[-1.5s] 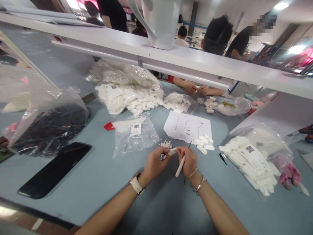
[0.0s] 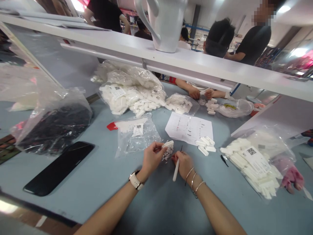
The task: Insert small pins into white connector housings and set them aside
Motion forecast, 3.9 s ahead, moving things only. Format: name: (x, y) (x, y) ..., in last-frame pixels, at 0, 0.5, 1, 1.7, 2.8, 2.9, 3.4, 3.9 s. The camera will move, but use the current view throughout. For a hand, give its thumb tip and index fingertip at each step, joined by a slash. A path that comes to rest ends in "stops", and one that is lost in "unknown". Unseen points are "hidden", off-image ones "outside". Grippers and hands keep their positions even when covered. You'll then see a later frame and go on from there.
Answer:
white connector housing: (168, 144) (172, 148) (173, 149) (173, 152) (174, 151) (174, 151) (168, 144) (170, 146)
white-handled pick tool: (177, 168) (192, 159) (192, 156) (186, 162) (194, 156) (193, 157) (179, 168) (171, 173)
left hand: (166, 147)/(164, 146) (170, 151)/(168, 150) (171, 152)/(168, 151) (170, 154)/(170, 153) (172, 154)/(170, 152) (172, 155)/(170, 153) (166, 147)/(163, 145) (168, 149)/(165, 147)
right hand: (174, 156)/(175, 162) (181, 149)/(189, 152) (183, 148)/(189, 151) (180, 149)/(186, 154) (180, 149)/(188, 154) (180, 149)/(188, 154) (172, 157)/(179, 161) (169, 164)/(172, 166)

